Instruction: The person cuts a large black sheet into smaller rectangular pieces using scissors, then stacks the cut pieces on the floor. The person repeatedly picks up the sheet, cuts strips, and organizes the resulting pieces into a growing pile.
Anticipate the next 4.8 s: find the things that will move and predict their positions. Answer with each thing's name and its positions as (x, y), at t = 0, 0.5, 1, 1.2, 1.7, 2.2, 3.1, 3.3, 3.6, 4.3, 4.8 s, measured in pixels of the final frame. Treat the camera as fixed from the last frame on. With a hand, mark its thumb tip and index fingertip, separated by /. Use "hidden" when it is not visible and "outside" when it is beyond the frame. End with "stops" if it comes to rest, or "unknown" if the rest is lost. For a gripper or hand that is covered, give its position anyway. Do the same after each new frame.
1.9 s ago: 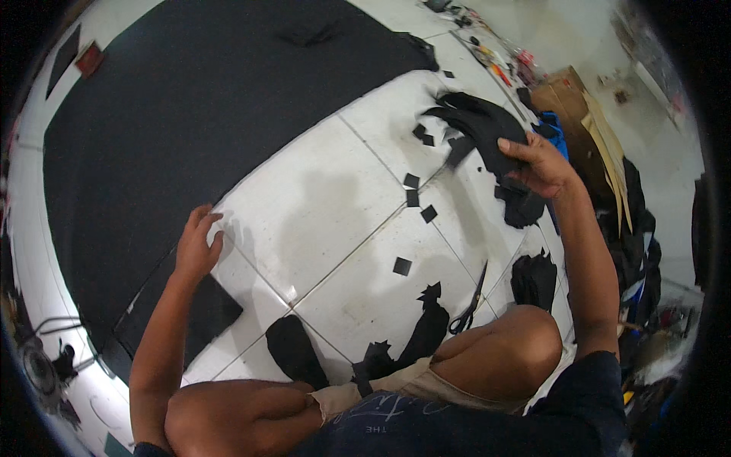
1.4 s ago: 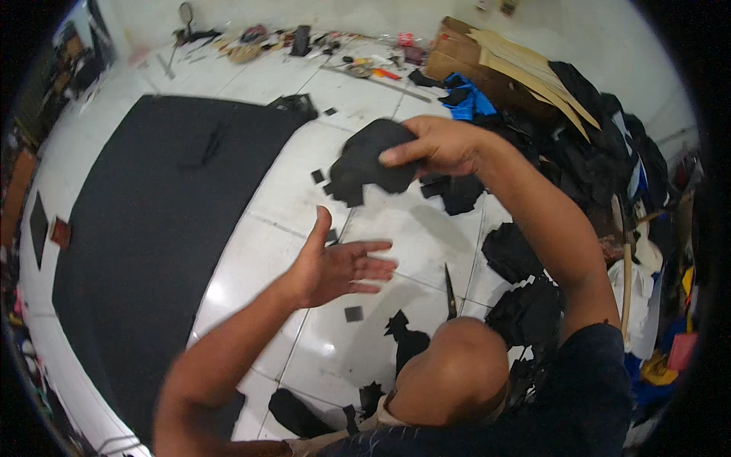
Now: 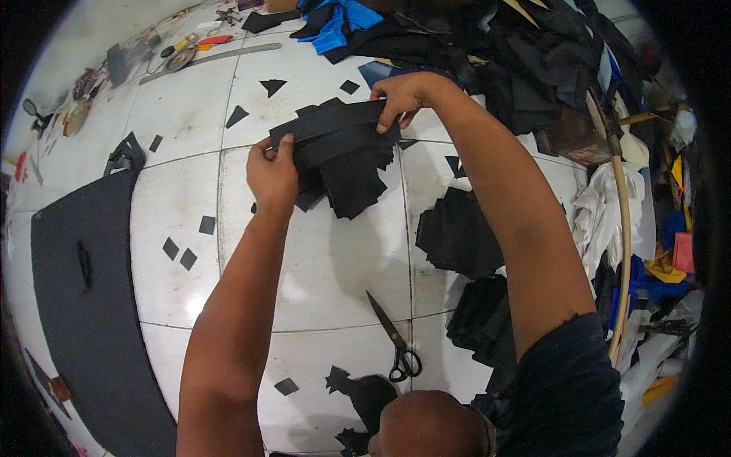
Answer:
bundle of black fabric strips: (333, 134) (325, 149) stops
small black fabric scraps: (188, 246) (188, 246) (188, 246) (188, 246) (352, 441) (363, 433) outside outside hidden hidden hidden
left hand: (290, 139)/(274, 145) (190, 354)/(186, 344) outside outside outside/(219, 456) outside outside/(218, 456) outside/(219, 456) outside/(215, 456) outside/(211, 456) outside/(214, 455)
right hand: (382, 132)/(376, 108) (295, 117)/(292, 85) (181, 285)/(160, 270) (186, 262)/(170, 236) (330, 426)/(325, 411) (298, 318)/(304, 288) outside (372, 425)/(380, 413) (407, 347)/(414, 324) (318, 436)/(314, 424) outside/(263, 447)

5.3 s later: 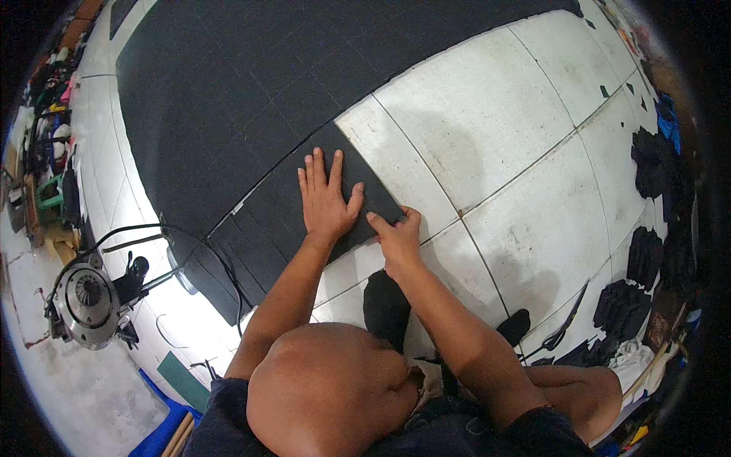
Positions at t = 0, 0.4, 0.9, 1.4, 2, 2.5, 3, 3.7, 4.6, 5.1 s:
black rectangular fabric stack: (359, 181) (363, 180) (554, 192) (594, 208) stops
black rectangular fabric stack: (303, 208) (303, 208) (303, 208) (303, 208) (303, 208) (294, 225) (291, 206) (296, 211) (526, 230) (618, 205)
left hand: (359, 185)/(338, 153) (355, 183)/(331, 152) (342, 188)/(330, 162) (305, 229)/(329, 201) (306, 231)/(326, 206) (295, 231)/(318, 212) (293, 247)/(282, 209) (298, 242)/(284, 216) (292, 240)/(275, 218) (288, 235)/(275, 215)
right hand: (370, 215)/(390, 209) (388, 209)/(405, 196) (577, 220)/(583, 209) (602, 237)/(608, 235) (422, 236)/(422, 212) (307, 249)/(321, 227) (306, 247)/(314, 234) (310, 249)/(320, 227) (523, 245)/(511, 222) (611, 209)/(611, 205)

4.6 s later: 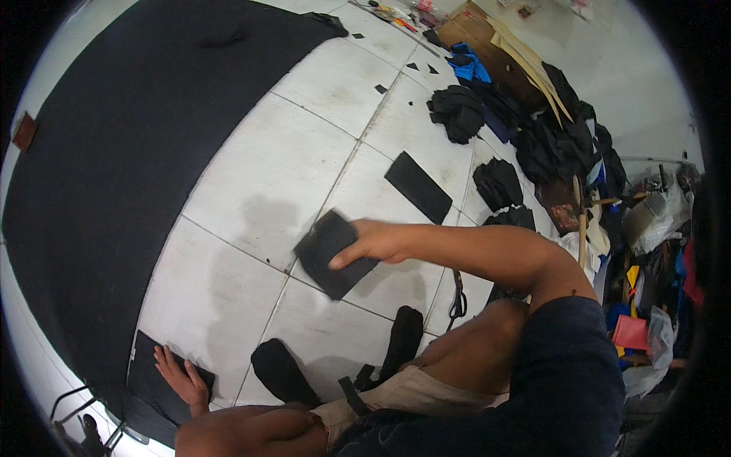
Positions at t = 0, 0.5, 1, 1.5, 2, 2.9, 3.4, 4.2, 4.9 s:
black rectangular fabric stack: (333, 254) (433, 170) (420, 191) (413, 191) stops
black rectangular fabric stack: (169, 371) (169, 371) (169, 371) (169, 371) (169, 371) (171, 371) (174, 375) (177, 373) (189, 355)
left hand: (185, 360)/(164, 348) (180, 358)/(163, 346) (183, 357)/(164, 347) (197, 409)/(179, 404) (184, 361)/(161, 369) (190, 368)/(168, 373) (191, 366)/(171, 370) (194, 368)/(171, 371) (180, 386)/(158, 385)
right hand: (334, 267)/(323, 255) (424, 179)/(427, 175) (412, 198)/(414, 207) (393, 231)/(395, 215) (290, 244)/(281, 223) (158, 351)/(147, 335) (154, 362)/(147, 342) (159, 366)/(146, 346) (168, 336)/(169, 318)

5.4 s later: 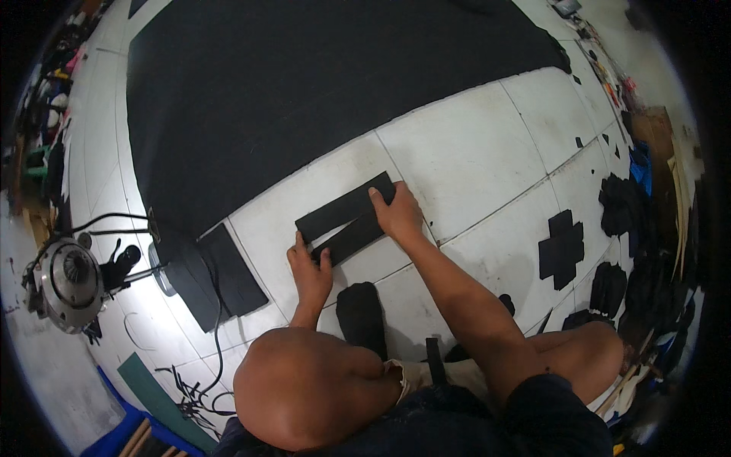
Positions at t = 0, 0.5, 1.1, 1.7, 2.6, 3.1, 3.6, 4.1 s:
black rectangular fabric stack: (347, 221) (349, 224) (353, 226) (469, 197) (556, 240) stops
left hand: (324, 252)/(298, 233) (323, 245)/(305, 211) (320, 248)/(303, 219) (307, 247)/(303, 236) (291, 250)/(291, 245) (318, 275)/(316, 269) (307, 299)/(304, 294) (310, 281)/(310, 275)
right hand: (375, 193)/(393, 191) (370, 196)/(384, 193) (364, 199)/(377, 190) (490, 177)/(501, 180) (569, 265)/(566, 273) (550, 247)/(580, 225) stops

